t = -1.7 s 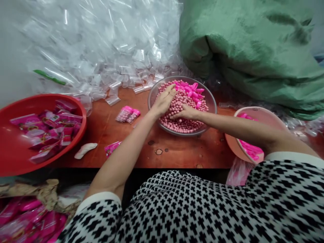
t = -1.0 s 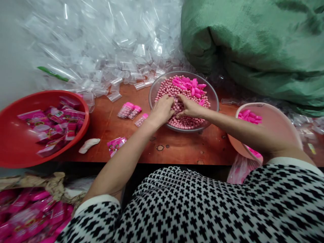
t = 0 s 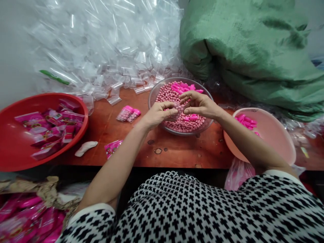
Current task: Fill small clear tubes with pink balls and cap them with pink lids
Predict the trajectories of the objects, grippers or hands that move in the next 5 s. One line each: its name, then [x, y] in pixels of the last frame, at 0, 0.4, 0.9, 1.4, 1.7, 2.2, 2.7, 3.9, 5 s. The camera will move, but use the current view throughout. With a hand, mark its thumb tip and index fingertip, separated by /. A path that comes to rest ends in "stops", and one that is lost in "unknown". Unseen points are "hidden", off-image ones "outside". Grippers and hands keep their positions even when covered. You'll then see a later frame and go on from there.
small clear tube: [179, 109] [178, 110] [177, 108] [178, 106] [175, 105] [175, 107] [179, 108] [176, 107] [162, 98]
pink lid: hidden hidden hidden hidden [189, 106] [184, 104] [194, 110] [182, 103] [165, 88]
left hand: [183, 111]/[180, 111] [183, 114]/[182, 113] [181, 106]/[178, 104] [182, 106]/[180, 103] [180, 104]/[178, 100] [182, 110]/[183, 105] [181, 109]/[185, 105] [181, 107]/[183, 103] [163, 95]/[164, 88]
right hand: [183, 114]/[180, 101] [181, 116]/[180, 110] [186, 106]/[188, 103] [188, 119]/[186, 119] [187, 111]/[186, 108] [186, 107]/[188, 101] [194, 113]/[188, 109] [184, 107]/[181, 101] [174, 81]/[170, 97]

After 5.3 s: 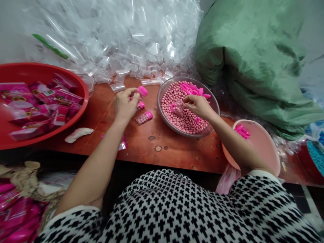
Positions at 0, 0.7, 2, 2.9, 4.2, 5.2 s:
small clear tube: [137, 97] [136, 105] stops
pink lid: [143, 91] [140, 100] stops
small clear tube: [179, 110] [181, 100] [191, 103] [188, 104] [188, 103] [186, 107]
pink lid: hidden hidden hidden [203, 103] [195, 99] [191, 106]
left hand: [142, 94]/[142, 91] [179, 103]/[180, 98] [194, 104]/[191, 99] [195, 103]/[192, 99] [194, 106]/[194, 105] [188, 109]/[191, 111]
right hand: [185, 105]/[184, 104] [186, 101]/[184, 100] [203, 114]/[203, 113] [201, 109]/[202, 107] [195, 104]/[193, 101] [189, 110]/[194, 112]

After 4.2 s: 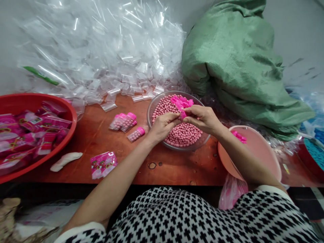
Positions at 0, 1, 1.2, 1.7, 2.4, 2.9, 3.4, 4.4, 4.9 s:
small clear tube: [178, 117] [176, 122] [177, 121] [178, 121] [175, 120] [175, 120] [174, 121] [162, 110] [127, 117]
pink lid: [183, 114] [181, 120] [182, 118] [183, 119] [177, 112] [177, 112] [174, 113] [164, 101] [132, 114]
left hand: [183, 120]/[184, 118] [179, 123]/[182, 125] [180, 121]/[181, 126] [180, 123]/[182, 124] [178, 117]/[176, 117] [178, 118]/[177, 117] [174, 120]/[176, 124] [164, 108]/[164, 106] [140, 111]/[140, 104]
right hand: [183, 119]/[182, 116] [179, 124]/[185, 125] [181, 121]/[181, 111] [188, 117]/[179, 112] [171, 126]/[174, 107] [174, 126]/[174, 107] [173, 127]/[172, 111] [173, 124]/[178, 96] [172, 128]/[168, 127]

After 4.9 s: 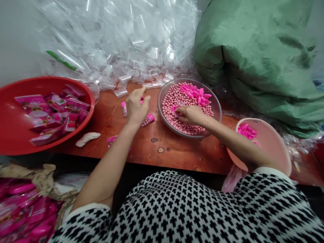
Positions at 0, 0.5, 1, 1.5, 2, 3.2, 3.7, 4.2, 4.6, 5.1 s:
small clear tube: [138, 103] [132, 97] stops
pink lid: [142, 101] [139, 94] stops
small clear tube: [179, 114] [188, 105] [192, 113] [186, 109] [186, 104] [186, 113] [186, 105] [187, 111] [182, 104] [138, 101]
pink lid: hidden hidden hidden [202, 99] [199, 95] [192, 112] [189, 99] [191, 105] [185, 95] [145, 99]
left hand: [150, 97]/[150, 90] [188, 109]/[190, 102] [192, 117]/[192, 117] [192, 109]/[191, 107] [192, 102]/[187, 103] [191, 114]/[194, 111] [189, 102]/[188, 98] [187, 107]/[190, 103] [181, 98]/[182, 93] [144, 95]/[143, 92]
right hand: [180, 116]/[176, 115] [189, 112]/[188, 106] [193, 119]/[192, 117] [203, 96]/[200, 97] [196, 95]/[196, 94] [191, 116]/[194, 115] [205, 108]/[201, 101] [187, 99]/[186, 103] [183, 84]/[177, 99] [181, 106]/[180, 103]

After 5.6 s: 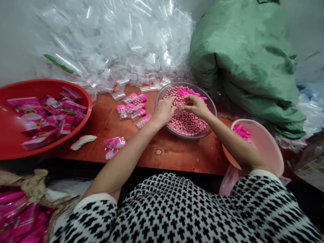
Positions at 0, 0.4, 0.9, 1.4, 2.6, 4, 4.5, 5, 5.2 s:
small clear tube: [179, 106] [182, 110] [184, 108] [185, 111] [185, 115] [158, 95] [137, 103] [131, 107] [131, 107]
pink lid: hidden [203, 100] [196, 105] [192, 105] [191, 114] [162, 87] [140, 98] hidden hidden
small clear tube: hidden hidden hidden hidden hidden [177, 108] [178, 108] [183, 107] [184, 112]
left hand: [176, 108]/[179, 102] [189, 105]/[185, 100] [192, 107]/[189, 103] [190, 112]/[191, 107] [189, 116]/[193, 112] [159, 91]/[160, 86] [145, 96]/[146, 89] [183, 106]/[185, 103] [186, 109]/[187, 107]
right hand: [180, 109]/[182, 103] [201, 101]/[201, 100] [196, 110]/[196, 107] [190, 110]/[190, 104] [190, 116]/[190, 117] [184, 94]/[182, 99] [177, 106]/[177, 105] [186, 109]/[187, 101] [188, 115]/[188, 109]

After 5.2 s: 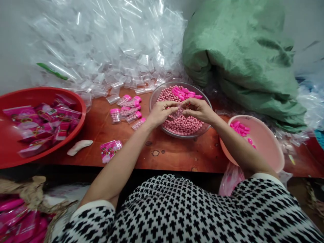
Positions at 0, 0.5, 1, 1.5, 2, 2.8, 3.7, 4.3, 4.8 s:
small clear tube: [177, 111] [183, 119] [177, 109] [173, 105] [174, 108] [176, 111] [178, 112] [175, 114] hidden
pink lid: hidden hidden [197, 98] [181, 104] [180, 105] [181, 108] [181, 107] [178, 106] hidden
left hand: [179, 109]/[181, 107] [182, 122]/[185, 121] [182, 108]/[181, 106] [178, 101]/[175, 101] [177, 105]/[177, 105] [178, 111]/[181, 107] [179, 109]/[180, 104] [174, 108]/[177, 103] [132, 155]/[127, 147]
right hand: [181, 114]/[181, 108] [185, 125]/[184, 126] [197, 100]/[196, 101] [184, 106]/[186, 109] [179, 113]/[182, 109] [182, 111]/[178, 107] [192, 105]/[186, 103] [174, 102]/[173, 107] unknown

